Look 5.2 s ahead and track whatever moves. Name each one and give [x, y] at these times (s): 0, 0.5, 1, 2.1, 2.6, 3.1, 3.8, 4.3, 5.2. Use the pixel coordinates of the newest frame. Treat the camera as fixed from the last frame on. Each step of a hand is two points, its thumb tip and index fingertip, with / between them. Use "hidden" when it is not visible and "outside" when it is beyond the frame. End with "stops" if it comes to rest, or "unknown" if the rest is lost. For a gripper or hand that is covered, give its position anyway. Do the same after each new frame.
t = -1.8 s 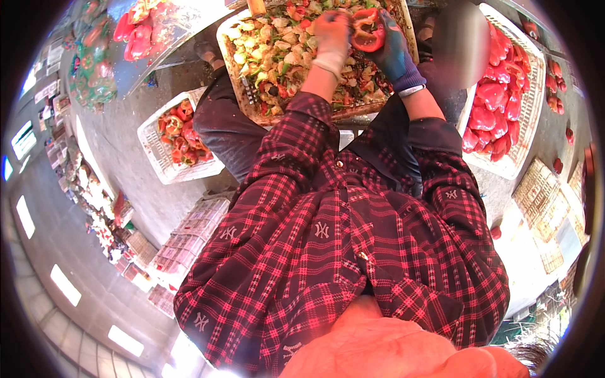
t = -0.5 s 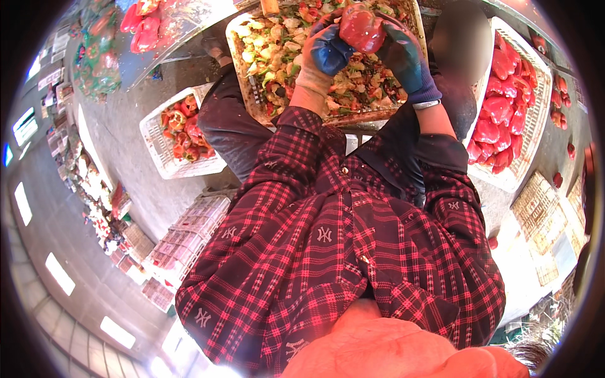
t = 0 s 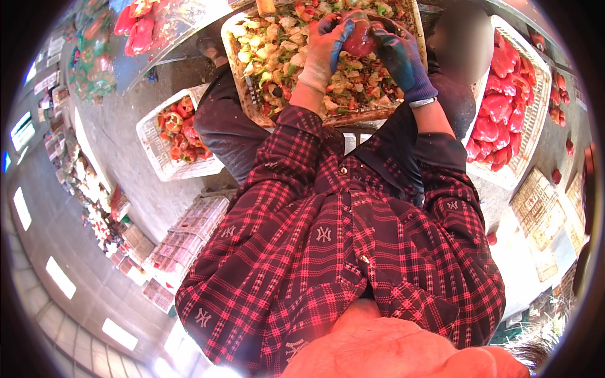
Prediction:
red bell pepper: [358, 35] [219, 93] hidden hidden hidden hidden hidden hidden hidden
red bell pepper: hidden hidden [179, 11] [361, 44] [359, 52] [364, 43] [359, 52] [357, 51] [357, 44]
left hand: [339, 21]/[342, 16] [193, 89]/[190, 81] outside [356, 61]/[352, 39] [344, 41]/[343, 40] [370, 46]/[369, 44] [351, 52]/[341, 41] [349, 53]/[347, 40] [354, 39]/[351, 24]
right hand: [386, 37]/[378, 23] [368, 27]/[364, 20] [368, 29]/[367, 20] [357, 58]/[360, 30] [373, 37]/[357, 36] [375, 28]/[363, 27] [363, 36]/[362, 32] [373, 38]/[373, 23] [378, 36]/[364, 24]

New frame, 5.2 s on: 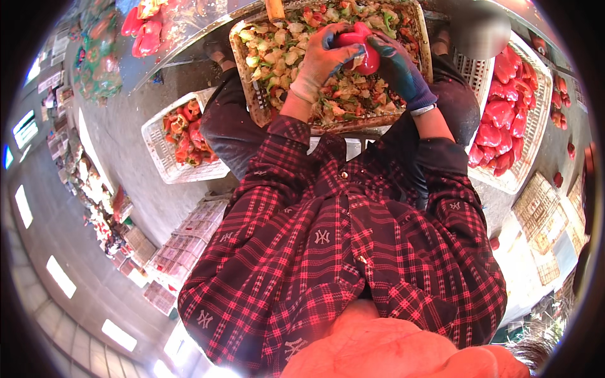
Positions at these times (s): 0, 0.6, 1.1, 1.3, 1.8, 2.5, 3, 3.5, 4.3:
red bell pepper: [358, 50] [374, 36] [383, 21] [401, 22] [506, 63] hidden hidden hidden hidden
large red bell pepper: [147, 39] [147, 39] [147, 39] [147, 39] [147, 39] [147, 39] [156, 35] [167, 36] [364, 12]
left hand: [356, 45]/[353, 30] [373, 42]/[363, 23] [395, 29]/outside [406, 31]/outside [386, 65]/[381, 53] [369, 78]/[364, 62] [161, 36]/[138, 42] [164, 38]/[157, 40] [368, 23]/outside
right hand: [379, 41]/[366, 30] [382, 29]/[385, 26] [388, 23]/[388, 21] [400, 22]/[401, 23] [513, 72]/[522, 61] [504, 60]/[509, 59] [458, 14]/[452, 2] [329, 14]/[324, 4] outside

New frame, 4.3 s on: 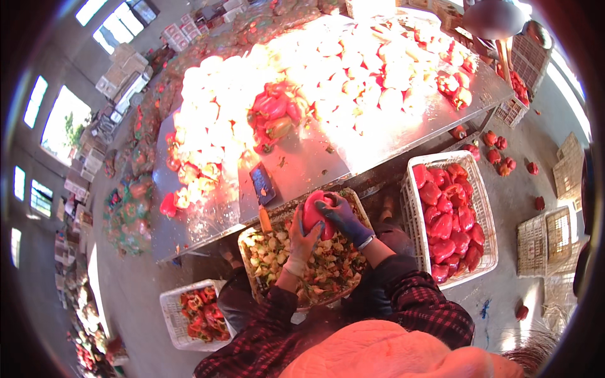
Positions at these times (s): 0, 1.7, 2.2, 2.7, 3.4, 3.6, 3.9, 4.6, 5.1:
large red bell pepper: [319, 214] [327, 218] [318, 221] [325, 229] [324, 228] [323, 228] [322, 230] [331, 241] [428, 190]
red bell pepper half: hidden [264, 213] [220, 212] stops
left hand: [318, 224]/[303, 207] [247, 214]/[253, 205] [305, 222]/[304, 211] [330, 233]/[329, 224] [307, 234]/[299, 223] [318, 239]/[318, 228] [307, 228]/[304, 228] [311, 240]/[319, 221] [326, 252]/[319, 236]
right hand: [318, 204]/[318, 197] [327, 208]/[320, 200] [320, 202]/[313, 205] [325, 214]/[318, 211] [327, 213]/[320, 215] [326, 218]/[320, 214] [328, 212]/[322, 211] [329, 252]/[327, 232] [425, 194]/[432, 177]

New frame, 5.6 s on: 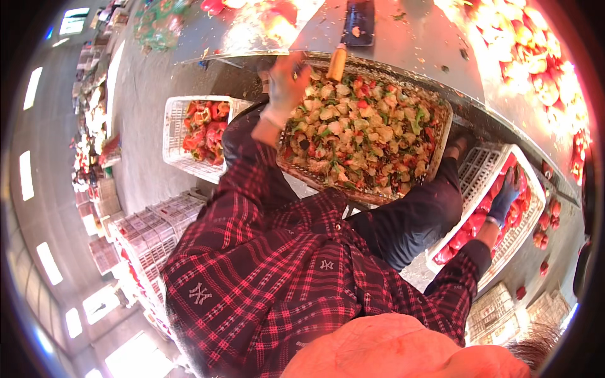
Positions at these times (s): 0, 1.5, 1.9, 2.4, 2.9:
red bell pepper half: [281, 23] [392, 148] [402, 145] [394, 158] [392, 163]
left hand: [308, 66]/[304, 53] [375, 171]/[390, 160] [394, 162]/[398, 150] [391, 170]/[394, 151] [388, 172]/[394, 158]
right hand: [510, 168]/[517, 165] [394, 162]/[393, 141] [410, 154]/[407, 144] [389, 155]/[398, 140] [395, 154]/[394, 143]

